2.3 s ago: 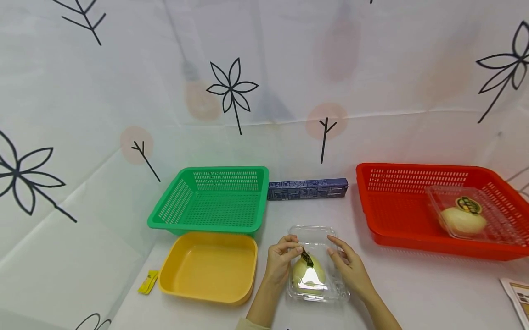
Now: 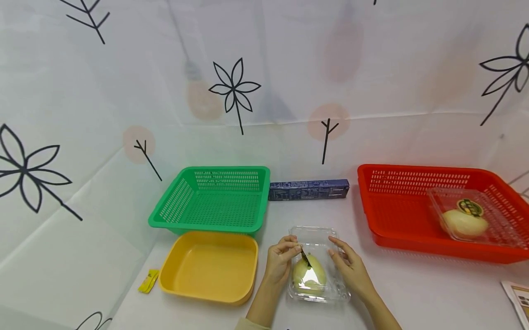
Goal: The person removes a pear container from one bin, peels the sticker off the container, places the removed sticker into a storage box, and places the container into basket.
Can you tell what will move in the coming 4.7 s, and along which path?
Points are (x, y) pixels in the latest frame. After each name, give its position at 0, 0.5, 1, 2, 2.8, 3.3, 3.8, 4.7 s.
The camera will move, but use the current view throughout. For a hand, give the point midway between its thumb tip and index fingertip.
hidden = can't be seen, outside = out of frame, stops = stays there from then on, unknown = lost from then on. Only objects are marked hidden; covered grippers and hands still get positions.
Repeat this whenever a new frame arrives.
round black and yellow sticker: (306, 258) (306, 259) (313, 255) (310, 258) (307, 259) (303, 257) (283, 241) (254, 248)
left hand: (308, 249) (308, 248) (321, 250) (313, 251) (311, 249) (306, 248) (288, 239) (256, 244)

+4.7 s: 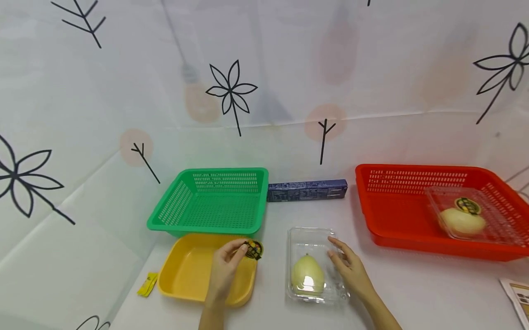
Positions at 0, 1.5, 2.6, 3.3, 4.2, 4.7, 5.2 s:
round black and yellow sticker: (253, 249) (207, 266) stops
left hand: (255, 245) (213, 267) (212, 254) (256, 246) (302, 258) (299, 265) (300, 276)
right hand: (337, 247) (337, 247) (337, 246) (337, 246) (339, 247) (350, 262) (347, 276)

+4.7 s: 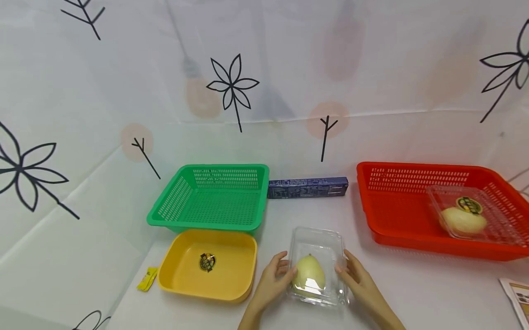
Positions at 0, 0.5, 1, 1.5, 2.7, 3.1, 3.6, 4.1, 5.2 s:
clear plastic container with pear: (317, 266) (317, 263) (309, 259) (292, 231) (230, 189) (220, 191) (214, 196) (207, 202) (200, 200)
left hand: (299, 263) (300, 273) (294, 270) (276, 238) (218, 195) (207, 194) (201, 197) (197, 199) (191, 197)
right hand: (350, 261) (347, 274) (340, 261) (324, 240) (256, 200) (244, 200) (237, 201) (226, 208) (218, 204)

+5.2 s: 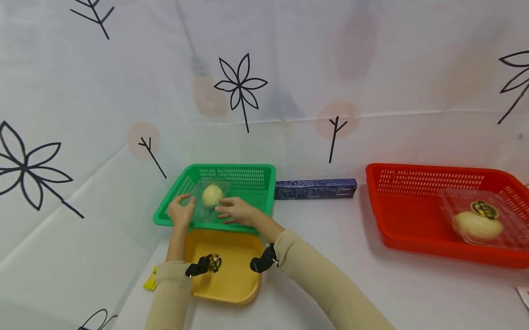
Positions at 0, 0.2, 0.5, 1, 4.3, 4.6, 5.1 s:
clear plastic container with pear: (485, 219) (485, 219) (485, 219) (485, 219) (419, 212) (420, 212) (432, 202)
left hand: (197, 197) (200, 197) (212, 196) (251, 196) (429, 217) (427, 216) (422, 200)
right hand: (224, 204) (232, 202) (260, 206) (342, 215) (459, 220) (459, 219) unknown

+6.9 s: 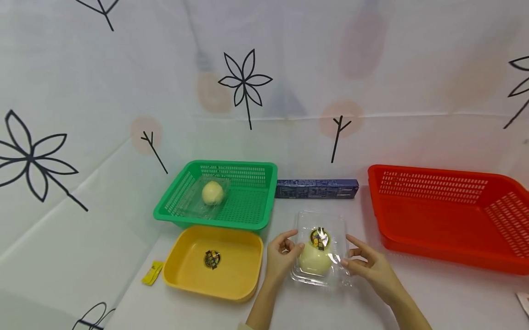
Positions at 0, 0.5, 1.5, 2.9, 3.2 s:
left hand: (308, 240) (310, 248) (326, 239) (328, 243) (331, 243)

